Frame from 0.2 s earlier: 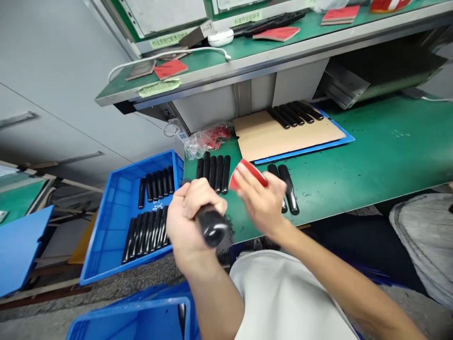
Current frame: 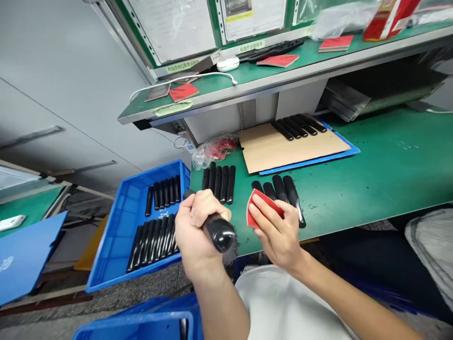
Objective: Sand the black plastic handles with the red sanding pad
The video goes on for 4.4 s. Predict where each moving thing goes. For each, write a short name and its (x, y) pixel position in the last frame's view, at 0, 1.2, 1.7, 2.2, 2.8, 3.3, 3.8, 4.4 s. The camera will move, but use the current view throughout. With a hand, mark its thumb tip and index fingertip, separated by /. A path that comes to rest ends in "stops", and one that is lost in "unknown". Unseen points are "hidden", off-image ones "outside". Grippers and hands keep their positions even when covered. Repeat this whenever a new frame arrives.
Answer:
red sanding pad: (262, 209) (248, 264) (250, 213) (260, 246) (254, 192) (271, 248) (242, 327) (268, 243)
black plastic handle: (211, 222) (207, 225) (198, 229) (205, 229) (159, 251) (220, 222) (215, 210) (237, 215)
left hand: (199, 197)/(189, 213) (193, 193)/(188, 211) (177, 202)/(172, 218) (184, 201)/(178, 218) (143, 207)/(155, 205) (204, 189)/(216, 175) (196, 186)/(207, 186) (232, 184)/(225, 168)
right hand: (256, 221)/(251, 200) (251, 261)/(224, 252) (249, 226)/(246, 202) (277, 298)/(250, 197) (252, 189)/(256, 174) (274, 271)/(257, 234) (266, 336)/(236, 328) (280, 264)/(251, 242)

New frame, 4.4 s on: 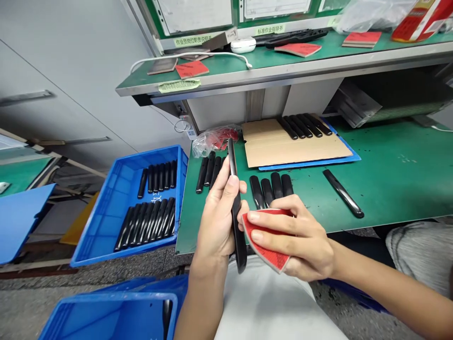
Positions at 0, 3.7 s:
red sanding pad: (269, 238) (258, 158)
black plastic handle: (236, 206) (232, 174)
black plastic handle: (343, 193) (231, 212)
left hand: (237, 174)/(231, 156) (239, 217)/(242, 199)
right hand: (278, 259)/(251, 235) (259, 187)/(243, 180)

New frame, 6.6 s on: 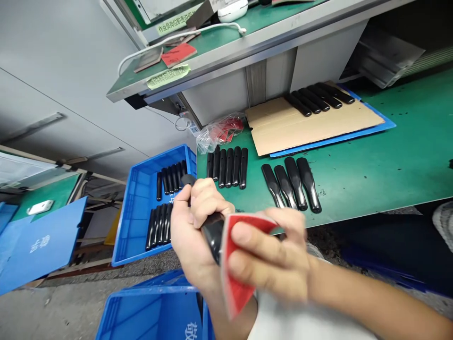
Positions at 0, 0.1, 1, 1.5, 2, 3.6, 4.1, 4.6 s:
red sanding pad: (242, 260) (260, 187) (268, 283) (312, 220) (295, 121) (354, 187) (293, 213) (328, 166)
black plastic handle: (209, 225) (195, 235) (223, 187) (257, 223) (261, 219) (291, 156) (291, 183) (273, 201)
left hand: (193, 184)/(183, 205) (176, 180)/(171, 195) (210, 163)/(220, 170) (243, 206)/(254, 189) (261, 220)/(254, 204) (299, 146)/(284, 145) (279, 191)/(281, 182) (266, 184)/(276, 187)
right hand: (251, 230)/(244, 217) (259, 211)/(252, 194) outside/(260, 324) (330, 267)/(299, 216) (317, 154)/(296, 138) outside (367, 147)/(351, 140) (353, 170)/(317, 158)

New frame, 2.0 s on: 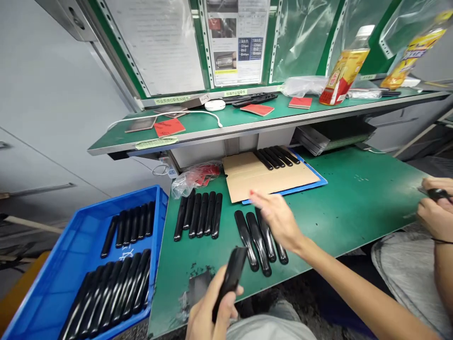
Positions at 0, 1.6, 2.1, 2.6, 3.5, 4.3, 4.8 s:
red sanding pad: (255, 197) (309, 241) (257, 278) (279, 233) (278, 229) (273, 249) (270, 264)
black plastic handle: (228, 285) (259, 210) (255, 244) (240, 263) (222, 292) (215, 257) (205, 275)
left hand: (227, 287)/(223, 265) (264, 203)/(254, 198) (244, 254)/(248, 241) (234, 247)/(244, 247) (210, 278)/(228, 248) (200, 233)/(195, 243) (197, 234)/(186, 249)
right hand: (270, 224)/(255, 211) (400, 207)/(395, 199) (304, 217)/(295, 209) (294, 239)/(273, 224) (293, 244)/(272, 222) unknown

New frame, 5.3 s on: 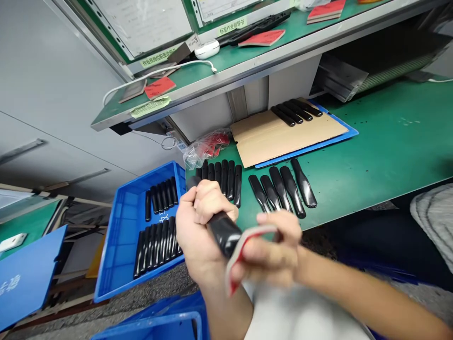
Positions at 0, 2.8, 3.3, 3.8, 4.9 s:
red sanding pad: hidden (347, 165) (329, 174) (261, 247) (255, 220)
black plastic handle: (218, 225) hidden hidden (256, 209) (211, 198)

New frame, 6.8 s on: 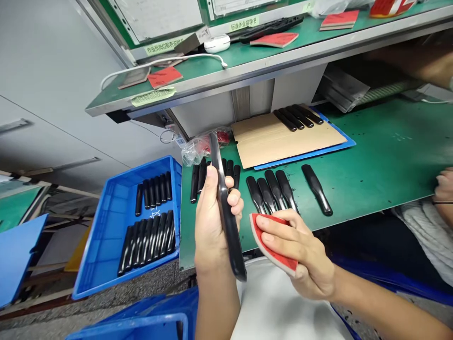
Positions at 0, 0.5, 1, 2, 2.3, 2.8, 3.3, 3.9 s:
red sanding pad: (273, 244) (272, 291) (360, 178) hidden hidden (296, 191) (295, 183) (256, 317)
black plastic handle: (226, 208) (235, 206) (303, 185) (297, 188) stops
black plastic handle: (285, 120) (285, 120) (285, 120) (279, 121) (272, 156) (266, 221) (238, 228) (243, 223)
left hand: (211, 165)/(227, 180) (224, 171)/(234, 170) (312, 180)/(295, 170) (296, 117)/(289, 119) (289, 150)/(283, 153) (274, 195)/(281, 194) (236, 227)/(243, 220) (249, 221)/(243, 203)
right hand: (295, 270)/(267, 236) (288, 325)/(264, 310) (349, 183)/(360, 168) unknown

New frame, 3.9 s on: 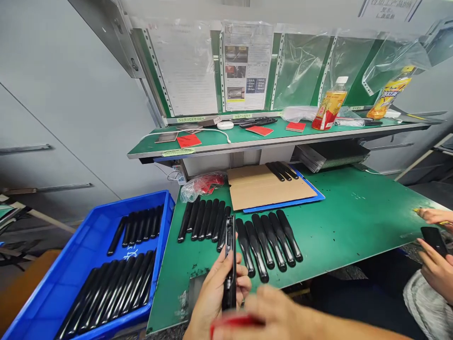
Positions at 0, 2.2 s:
black plastic handle: (229, 264) (188, 252)
left hand: (236, 253)/(232, 240) (188, 236)/(180, 242)

